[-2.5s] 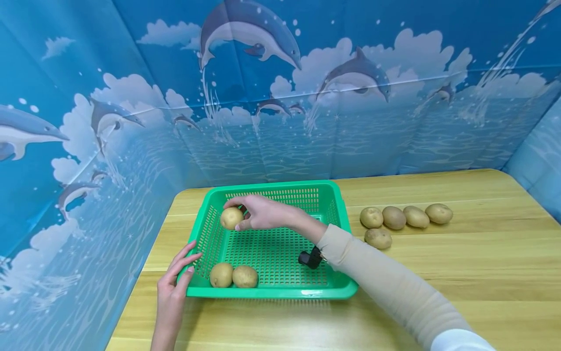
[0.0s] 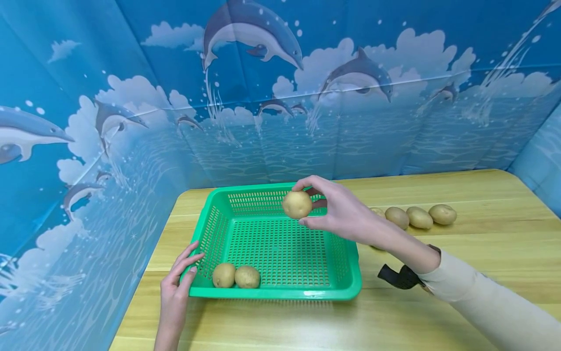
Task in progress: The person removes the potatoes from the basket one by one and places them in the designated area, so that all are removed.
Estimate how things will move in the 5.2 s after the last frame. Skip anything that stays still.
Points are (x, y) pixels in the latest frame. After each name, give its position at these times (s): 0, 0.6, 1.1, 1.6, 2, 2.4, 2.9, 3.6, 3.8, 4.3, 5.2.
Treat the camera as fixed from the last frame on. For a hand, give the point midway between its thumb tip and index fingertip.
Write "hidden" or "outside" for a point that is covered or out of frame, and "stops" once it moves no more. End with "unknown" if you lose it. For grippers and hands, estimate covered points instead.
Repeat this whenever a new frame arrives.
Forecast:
yellow-brown potato: (297, 205) (320, 212) (339, 218) (360, 223) (374, 229) (390, 237) (401, 246) (411, 259) (411, 259) (410, 253) (405, 241)
right hand: (306, 209) (328, 216) (347, 223) (368, 226) (380, 232) (396, 239) (417, 245) (412, 258) (412, 259) (412, 252) (409, 241)

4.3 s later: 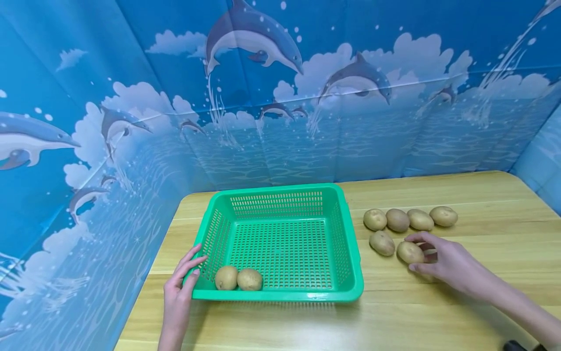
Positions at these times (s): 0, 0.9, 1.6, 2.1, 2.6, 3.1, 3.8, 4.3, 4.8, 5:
yellow-brown potato: (410, 253) (406, 242) stops
right hand: (414, 253) (410, 242) (416, 236) (397, 235) (374, 233) (348, 237) (320, 238) (296, 228) (272, 233) (265, 238)

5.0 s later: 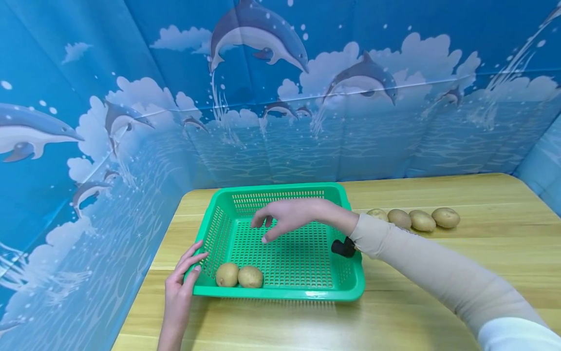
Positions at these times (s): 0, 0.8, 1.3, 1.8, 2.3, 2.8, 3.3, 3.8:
yellow-brown potato: (251, 277) (251, 277) (251, 277) (249, 277) (249, 277) (249, 273) (246, 257) (243, 244)
right hand: (266, 236) (259, 264) (258, 275) (257, 279) (257, 279) (259, 275) (255, 261) (251, 248)

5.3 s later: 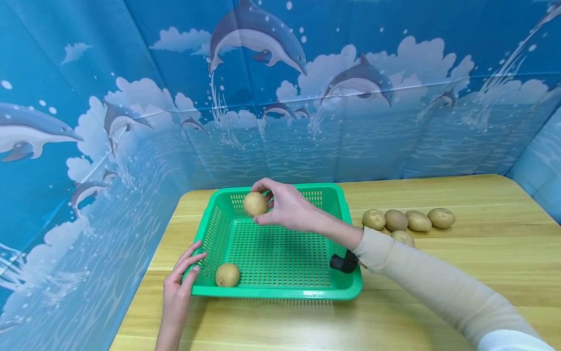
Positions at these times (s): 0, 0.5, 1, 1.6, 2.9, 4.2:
yellow-brown potato: (255, 204) (270, 199) (289, 201) (312, 205) (369, 221) (431, 242)
right hand: (261, 208) (275, 203) (295, 204) (319, 208) (377, 221) (437, 241)

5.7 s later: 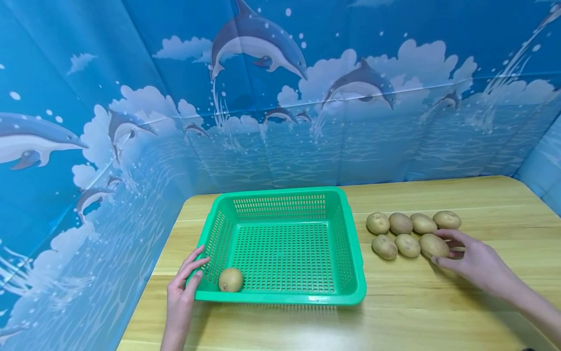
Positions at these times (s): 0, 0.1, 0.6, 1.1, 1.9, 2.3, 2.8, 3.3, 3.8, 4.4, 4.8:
right hand: (440, 245) (441, 245) (442, 244) (442, 241) (406, 234) (385, 236) (365, 238) (340, 250) (316, 254) (290, 239) (275, 232)

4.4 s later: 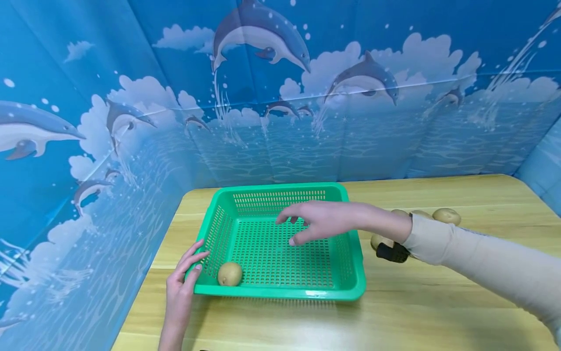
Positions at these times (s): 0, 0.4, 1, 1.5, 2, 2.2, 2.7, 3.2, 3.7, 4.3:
right hand: (290, 234) (275, 227) (254, 234) (244, 249) (240, 264) (239, 268) (236, 274) (237, 275) (237, 273) (239, 269)

